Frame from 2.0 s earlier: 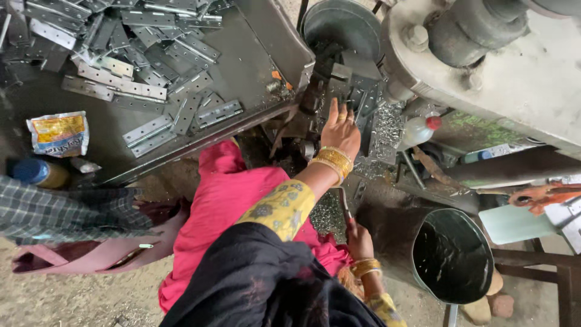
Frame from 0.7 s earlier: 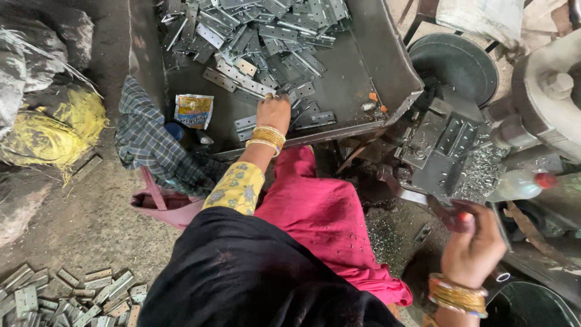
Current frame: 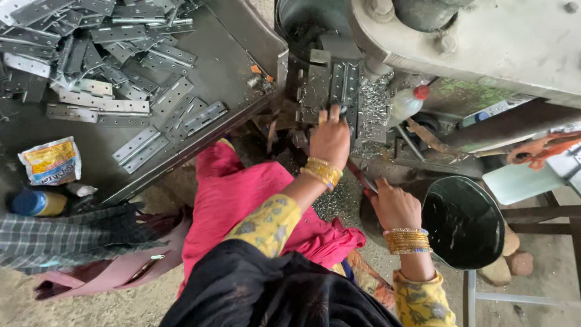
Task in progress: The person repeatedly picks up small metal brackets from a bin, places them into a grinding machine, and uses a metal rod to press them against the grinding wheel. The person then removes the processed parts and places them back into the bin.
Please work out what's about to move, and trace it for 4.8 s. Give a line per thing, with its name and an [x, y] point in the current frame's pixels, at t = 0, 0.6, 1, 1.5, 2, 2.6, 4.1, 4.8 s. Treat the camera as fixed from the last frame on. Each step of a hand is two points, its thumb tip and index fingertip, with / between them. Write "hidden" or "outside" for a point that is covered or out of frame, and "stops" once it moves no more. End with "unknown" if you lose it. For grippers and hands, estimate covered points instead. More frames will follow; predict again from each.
bent metal lever handle: [363, 180] [350, 190] [352, 191] [357, 181] [359, 185] [353, 175] [347, 196] [348, 188]
perforated steel hinge: [345, 83] [346, 71] [350, 64] hidden hidden hidden hidden hidden
perforated steel hinge: [340, 113] [336, 107] [341, 97] [343, 73] hidden hidden hidden hidden
perforated steel hinge: [352, 129] [352, 129] [352, 129] [352, 129] [339, 123] [331, 125] [330, 93] [336, 86]
left hand: [340, 131]/[339, 132] [336, 129]/[333, 125] [335, 127]/[334, 121] [335, 120]/[333, 109] [326, 140]/[325, 131] [325, 145]/[324, 139] [336, 121]/[334, 110] [334, 127]/[332, 117]
right hand: [369, 194]/[378, 183] [356, 204]/[361, 206] [353, 204]/[359, 204] [359, 206]/[364, 207] [375, 181]/[383, 172] [365, 186]/[369, 183] [354, 201]/[358, 203] [352, 200]/[359, 203]

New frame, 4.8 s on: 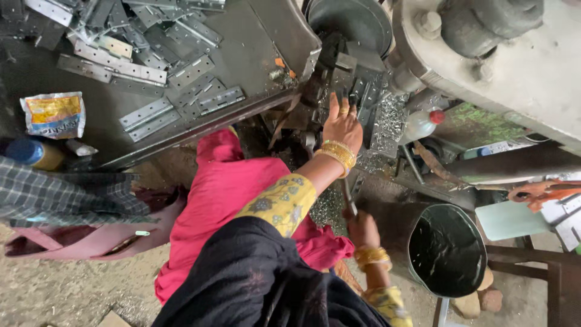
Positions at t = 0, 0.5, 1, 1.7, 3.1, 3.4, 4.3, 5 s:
bent metal lever handle: [349, 198] [347, 196] [375, 187] stops
perforated steel hinge: [363, 96] [371, 83] [360, 90] stops
perforated steel hinge: [221, 100] [221, 100] [218, 86] [209, 78] [315, 148] [313, 143] [317, 135] [308, 137]
perforated steel hinge: hidden hidden hidden hidden [312, 162] [314, 161] [326, 155] [318, 156]
left hand: [349, 135]/[349, 126] [363, 117]/[361, 107] [212, 99]/[216, 86] [223, 94]/[224, 84] [305, 152]/[310, 137] [307, 154]/[309, 147] [312, 137]/[314, 133] [320, 147]/[319, 148]
right hand: [350, 210]/[355, 216] [343, 209]/[348, 213] [377, 188]/[386, 184] [307, 175]/[302, 168] [305, 180]/[319, 161] [313, 173]/[314, 156] [337, 166]/[328, 153] [318, 166]/[320, 152]

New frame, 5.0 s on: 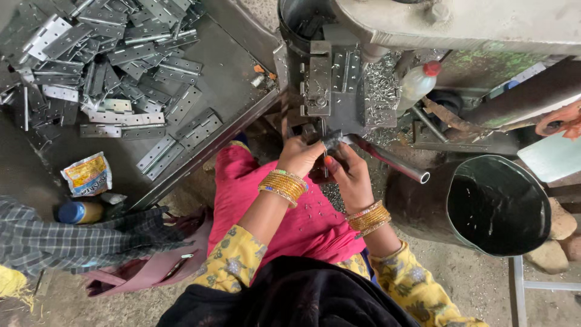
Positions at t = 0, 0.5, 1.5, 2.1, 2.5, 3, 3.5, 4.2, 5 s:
bent metal lever handle: [390, 159] [395, 169] [382, 176] [379, 188] [378, 188] [385, 177] [391, 182] [383, 172] [381, 189]
perforated steel hinge: [345, 71] [345, 71] [354, 59] [358, 60] [359, 51] hidden hidden hidden hidden
perforated steel hinge: [310, 136] [301, 118] [352, 96] [358, 99] [360, 87] [362, 68] hidden hidden hidden
perforated steel hinge: [329, 150] [343, 144] [373, 111] [373, 111] [373, 111] [373, 111] [365, 111] [355, 117] [359, 87]
left hand: [327, 141]/[328, 142] [325, 133]/[323, 124] [352, 123]/[347, 117] [353, 121]/[352, 119] [353, 110]/[352, 109] [353, 107]/[353, 99] [356, 140]/[350, 125] [347, 138]/[347, 132] [355, 117]/[356, 109]
right hand: [327, 160]/[327, 146] [357, 155]/[370, 127] [385, 195]/[394, 196] [378, 197]/[382, 198] [377, 197]/[384, 202] [381, 200]/[391, 204] [407, 175]/[415, 168] [396, 175]/[403, 178] [380, 202]/[385, 205]

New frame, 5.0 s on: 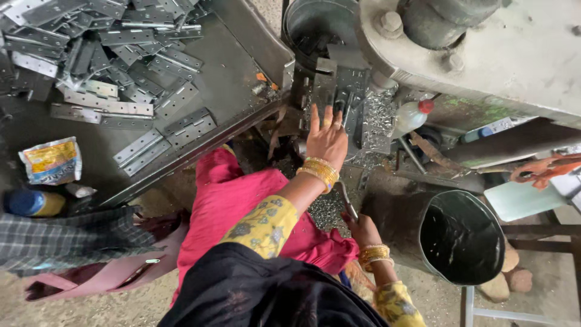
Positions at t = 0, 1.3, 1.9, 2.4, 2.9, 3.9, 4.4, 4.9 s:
bent metal lever handle: [349, 204] [363, 210] [354, 202] [347, 201] [349, 200] [351, 198] [368, 200] [360, 191]
perforated steel hinge: [348, 105] [331, 90] [331, 90] [347, 76] [355, 66] hidden hidden hidden
perforated steel hinge: [191, 130] [182, 130] [329, 130] [341, 107] [349, 102] [349, 87] hidden hidden
perforated steel hinge: hidden hidden hidden [356, 129] [356, 129] [356, 129] [348, 148] [344, 134]
left hand: [338, 133]/[340, 126] [183, 131]/[170, 103] [335, 152]/[336, 136] [340, 138]/[333, 127] [338, 127]/[335, 119] [340, 116]/[341, 106] [338, 156]/[341, 150] [330, 152]/[330, 152]
right hand: [347, 217]/[350, 221] [382, 188]/[381, 193] [365, 193]/[372, 191] [350, 204]/[352, 215] [358, 203]/[356, 224] [365, 202]/[369, 218] [408, 184]/[392, 181] [380, 178]/[382, 177]

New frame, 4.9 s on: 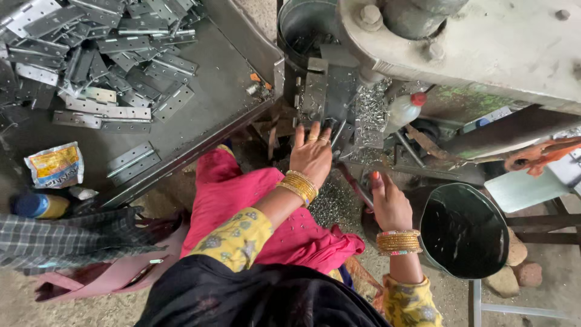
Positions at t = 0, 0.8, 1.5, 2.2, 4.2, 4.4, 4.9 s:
bent metal lever handle: [358, 190] [350, 200] [359, 205] [352, 207] [367, 192] [367, 192] [362, 185]
perforated steel hinge: [339, 134] [339, 113] [342, 101] [344, 96] stops
perforated steel hinge: hidden hidden hidden hidden [135, 146] [213, 109] [338, 134]
left hand: [326, 152]/[327, 152] [332, 138]/[331, 132] [333, 131]/[330, 131] [315, 112]/[315, 101] [112, 153]/[112, 144] [201, 122]/[206, 108] [332, 161]/[330, 154]
right hand: [376, 176]/[379, 175] [358, 198]/[358, 214] [365, 210]/[369, 214] [365, 208]/[356, 213] [395, 178]/[392, 178] [396, 179]/[394, 179] [371, 176]/[378, 181]

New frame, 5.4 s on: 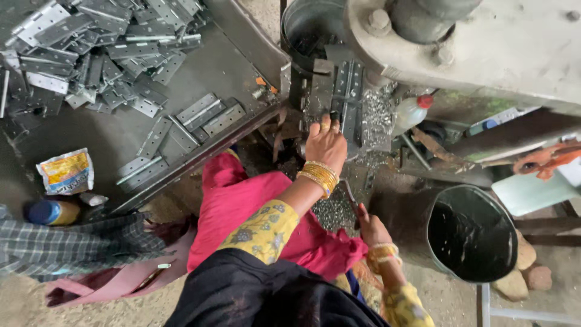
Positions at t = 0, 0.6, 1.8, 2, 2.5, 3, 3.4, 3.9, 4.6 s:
bent metal lever handle: [353, 201] [358, 210] [371, 203] [371, 203] [368, 190] [364, 208] [367, 200] [355, 210] [384, 223]
perforated steel hinge: [343, 114] [348, 103] hidden hidden hidden hidden hidden hidden hidden
perforated steel hinge: [356, 133] [356, 133] [353, 135] [365, 142] [348, 133] [345, 121] [351, 102] stops
left hand: [340, 141]/[339, 139] [340, 139]/[340, 133] [340, 160]/[337, 142] [356, 150]/[357, 139] [335, 157]/[335, 157] [338, 149]/[336, 144] [343, 144]/[340, 132] [344, 128]/[343, 120] [257, 119]/[251, 104]
right hand: [366, 211]/[364, 225] [368, 214]/[369, 231] [407, 194]/[404, 187] [404, 182]/[399, 180] [383, 181]/[393, 179] [375, 206]/[376, 221] [377, 207]/[376, 226] [368, 211]/[368, 231] [428, 214]/[418, 206]

